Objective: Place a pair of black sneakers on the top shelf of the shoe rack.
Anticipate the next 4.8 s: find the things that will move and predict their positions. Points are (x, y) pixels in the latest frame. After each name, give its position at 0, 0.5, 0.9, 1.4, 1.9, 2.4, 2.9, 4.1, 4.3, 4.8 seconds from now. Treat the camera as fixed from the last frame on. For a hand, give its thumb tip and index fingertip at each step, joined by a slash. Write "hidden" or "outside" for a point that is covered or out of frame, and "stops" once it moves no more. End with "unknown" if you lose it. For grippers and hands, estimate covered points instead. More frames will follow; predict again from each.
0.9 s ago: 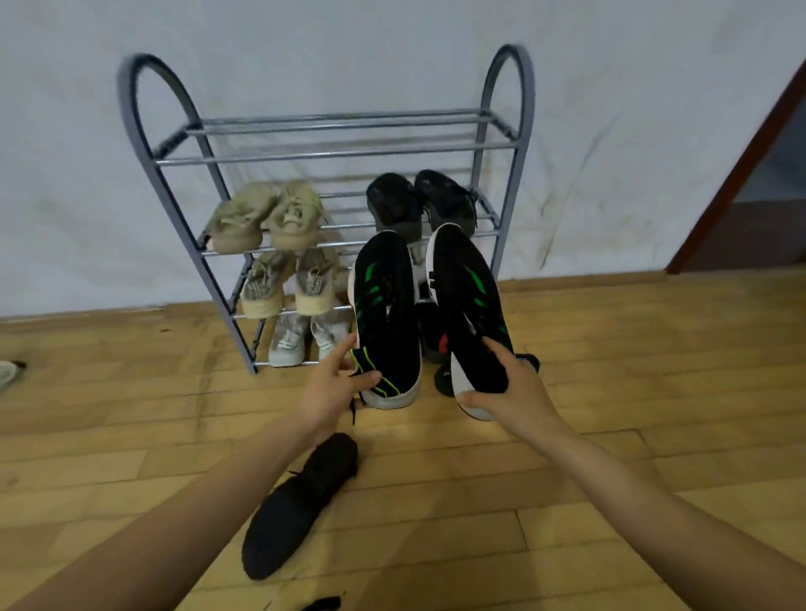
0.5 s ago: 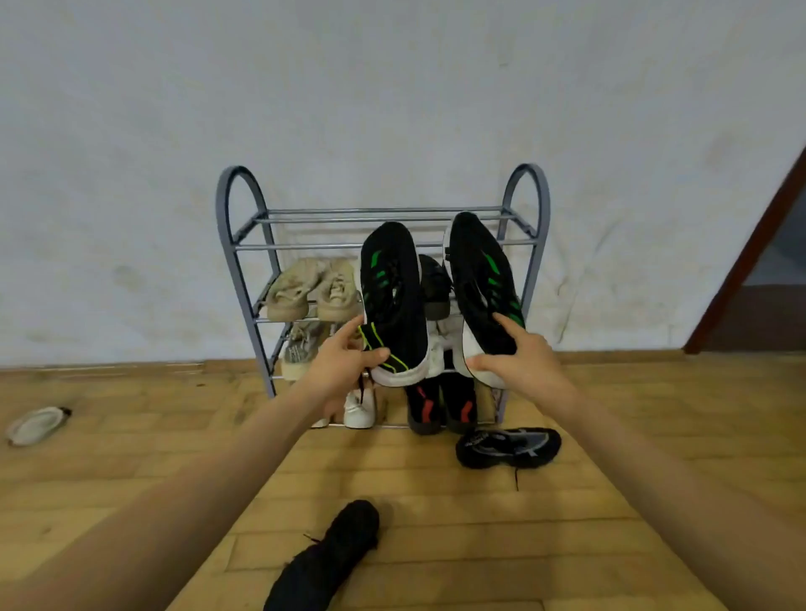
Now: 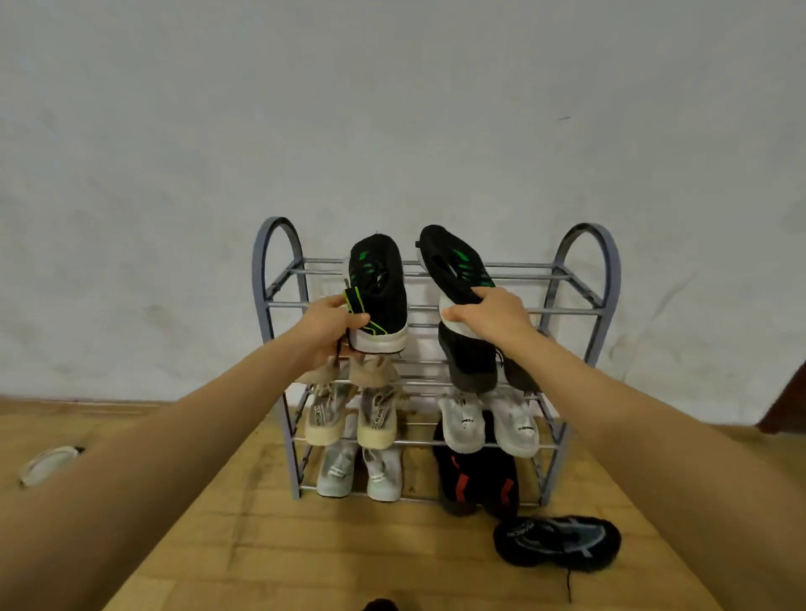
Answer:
black sneaker with green stripes: (377, 292) (334, 276) (327, 272) (321, 273) stops
black sneaker with green stripes: (456, 273) (391, 264) (378, 265) (376, 267) stops
black sneaker with gray pattern: (380, 605) (380, 605) (380, 605) (380, 605) (380, 605) (380, 605) outside (458, 585) stops
left hand: (368, 321)/(370, 303) (321, 286)/(321, 285) (318, 278)/(313, 279) (310, 296)/(308, 287) (376, 397)/(365, 380) (378, 591)/(368, 559) outside outside/(453, 608) outside/(455, 610) outside
right hand: (444, 311)/(461, 297) (387, 286)/(400, 287) (354, 281)/(392, 271) (358, 292)/(376, 281) (419, 374)/(423, 350) (452, 565)/(443, 540) outside/(390, 601) (513, 574)/(516, 537) (505, 550)/(522, 515) (496, 560)/(516, 535)

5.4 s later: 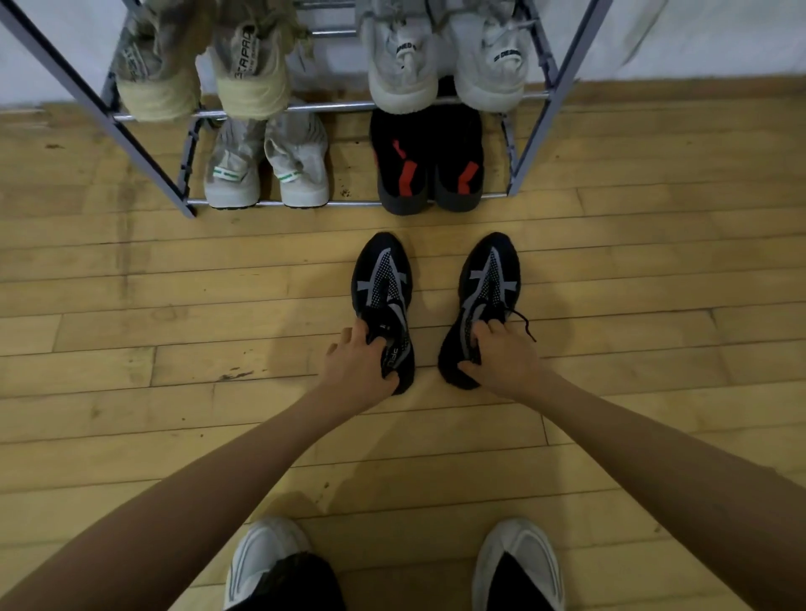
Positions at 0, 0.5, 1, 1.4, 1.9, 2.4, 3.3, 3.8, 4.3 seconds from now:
black sneaker with gray pattern: (482, 307) (485, 308) (491, 306) (501, 278) outside hidden outside outside outside
left hand: (398, 367)/(381, 338) (411, 378)/(360, 339) (408, 370)/(360, 336) (407, 332)/(379, 324) (430, 153)/(388, 137) unknown
right hand: (456, 356)/(472, 328) (432, 362)/(504, 323) (457, 359)/(514, 312) (486, 291)/(504, 278) (745, 43)/(763, 74) unknown

